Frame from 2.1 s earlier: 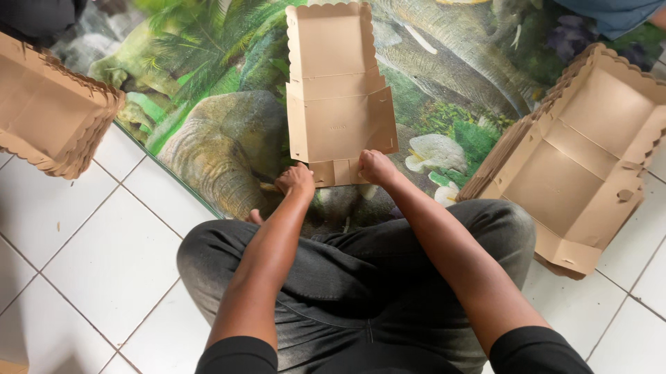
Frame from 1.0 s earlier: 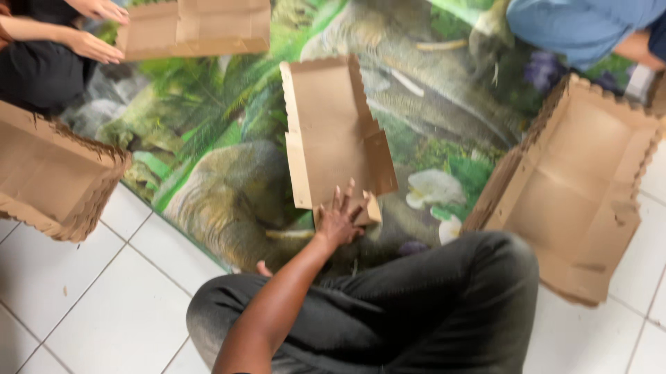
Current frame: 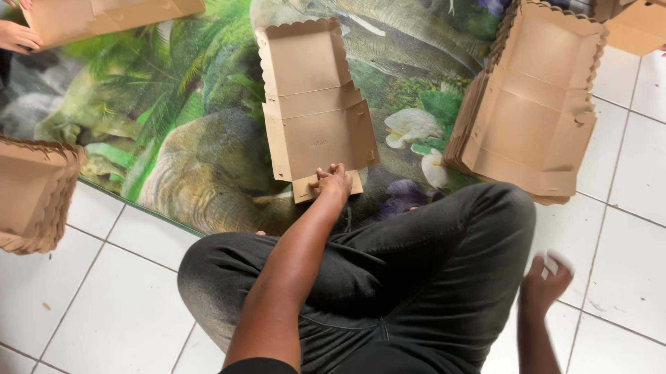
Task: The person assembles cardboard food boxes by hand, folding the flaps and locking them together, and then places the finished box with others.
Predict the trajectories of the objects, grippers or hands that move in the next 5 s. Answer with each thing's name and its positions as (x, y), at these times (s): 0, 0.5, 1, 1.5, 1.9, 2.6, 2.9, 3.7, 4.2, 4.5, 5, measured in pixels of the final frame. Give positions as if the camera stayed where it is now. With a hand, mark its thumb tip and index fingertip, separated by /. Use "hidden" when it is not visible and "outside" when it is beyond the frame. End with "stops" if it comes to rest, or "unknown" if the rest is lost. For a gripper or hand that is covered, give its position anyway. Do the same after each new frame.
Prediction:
brown cardboard food box with scalloped lid: (315, 112) (312, 112) (317, 127) (318, 123) (317, 123) (317, 124) (318, 127) (316, 126) (314, 117) (314, 123) (310, 121)
left hand: (335, 191)/(344, 179) (342, 169)/(334, 159) (316, 148)/(307, 143) (298, 139)/(286, 121) (304, 137)/(295, 124) (308, 142)/(292, 115) (309, 141)/(298, 121) (357, 226)/(347, 197) (360, 181)/(354, 179) (369, 185)/(357, 175) (354, 170)/(352, 167)
right hand: (541, 258)/(544, 255) (362, 130)/(382, 111) (378, 141)/(378, 106) (347, 130)/(353, 105) (331, 141)/(340, 120) (330, 143)/(340, 117) (330, 141)/(339, 119) (367, 208)/(351, 165) (370, 159)/(382, 133) (368, 171)/(378, 142) (362, 170)/(368, 157)

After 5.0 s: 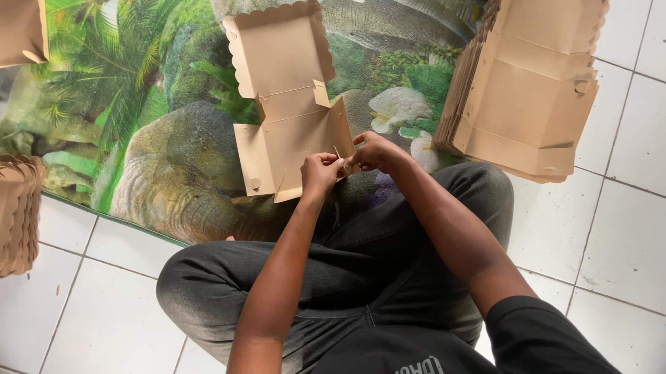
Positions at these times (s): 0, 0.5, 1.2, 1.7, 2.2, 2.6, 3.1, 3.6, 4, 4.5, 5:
right hand: (350, 160)/(356, 144) (346, 164)/(352, 144) (345, 163)/(345, 151) (338, 153)/(341, 149) (338, 157)/(342, 144) (341, 169)/(342, 145) (338, 160)/(342, 146) (337, 160)/(342, 137) (340, 164)/(340, 145) (336, 156)/(342, 148) (343, 164)/(338, 153)

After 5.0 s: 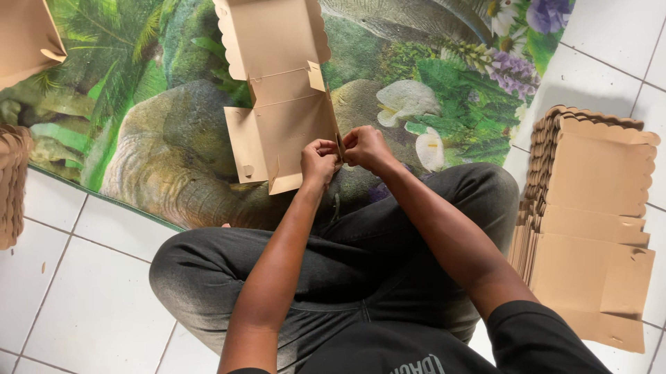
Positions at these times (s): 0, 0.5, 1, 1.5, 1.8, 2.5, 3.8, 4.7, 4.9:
left hand: (339, 158)/(341, 146) (341, 153)/(340, 142) (336, 155)/(339, 146) (339, 154)/(340, 148) (336, 155)/(340, 150) (306, 134)/(309, 125) (271, 166)/(263, 161) (271, 163)/(263, 167) (269, 164)/(263, 167)
right hand: (346, 157)/(342, 146) (341, 153)/(341, 144) (343, 153)/(342, 144) (340, 151)/(341, 146) (335, 152)/(338, 145) (349, 146)/(346, 135) (267, 163)/(269, 156) (271, 165)/(269, 162) (268, 166)/(268, 163)

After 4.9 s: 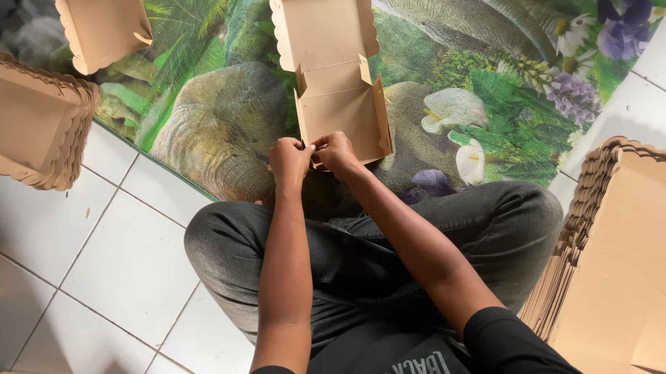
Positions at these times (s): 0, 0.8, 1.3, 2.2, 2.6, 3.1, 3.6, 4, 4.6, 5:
brown cardboard food box with scalloped lid: (333, 82) (331, 82) (331, 80) (336, 80) (338, 72) (341, 72) (340, 77) (340, 79) (345, 95) (345, 98)
left hand: (313, 149)/(306, 151) (299, 150)/(301, 152) (312, 156)/(304, 150) (315, 86)/(292, 84) (308, 95)/(294, 81) (323, 101)/(306, 62) (317, 99)/(305, 69) (326, 94)/(303, 53) (328, 100)/(323, 82) (360, 104)/(367, 91)
right hand: (310, 152)/(310, 148) (313, 159)/(308, 152) (314, 165)/(312, 154) (360, 84)/(378, 65) (381, 85)/(384, 86) (378, 96)/(381, 57) (366, 94)/(381, 43) (363, 90)/(383, 40) (377, 93)/(375, 74) (375, 103)/(386, 62)

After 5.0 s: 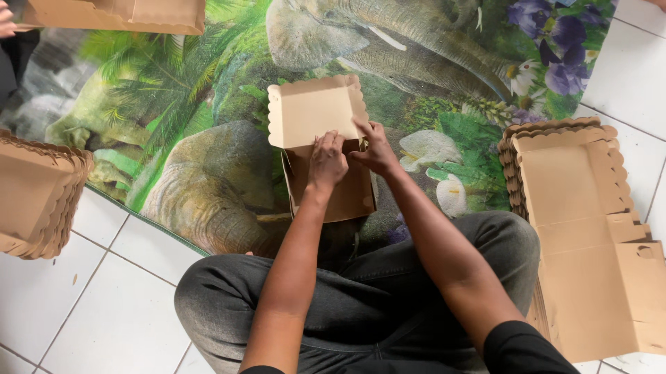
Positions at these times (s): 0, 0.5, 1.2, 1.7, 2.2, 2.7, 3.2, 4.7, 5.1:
left hand: (339, 152)/(344, 140) (361, 154)/(354, 159) (359, 164)/(358, 163) (356, 160)/(355, 161) (355, 164)/(355, 163) (361, 164)/(359, 162) (359, 166)/(360, 162) (290, 172)/(292, 160) (291, 173)/(290, 164)
right hand: (352, 151)/(359, 114) (362, 163)/(374, 150) (363, 165)/(369, 153) (363, 166)/(370, 154) (362, 168)/(364, 160) (361, 159)/(363, 159) (362, 163)/(363, 162) (322, 173)/(313, 156) (306, 175)/(300, 168)

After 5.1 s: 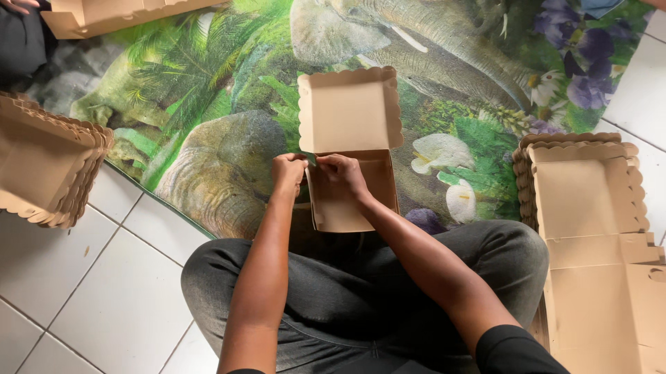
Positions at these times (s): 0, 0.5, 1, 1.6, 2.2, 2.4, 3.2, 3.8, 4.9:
brown cardboard food box with scalloped lid: (351, 151) (353, 152) (352, 153) (350, 155) (351, 157) (351, 157) (354, 157) (356, 158) (362, 173)
left hand: (308, 165)/(308, 156) (308, 168)/(307, 162) (315, 173)/(310, 165) (313, 171)/(308, 166) (319, 165)/(311, 164) (313, 168)/(313, 167) (324, 176)/(321, 182) (340, 169)/(315, 179) (305, 111)/(317, 109)
right hand: (323, 168)/(318, 160) (324, 169)/(326, 163) (322, 172)/(322, 166) (320, 178)/(314, 172) (319, 172)/(323, 171) (321, 172)/(331, 174) (328, 181)/(333, 179) (385, 87)/(413, 72) (410, 102)/(406, 99)

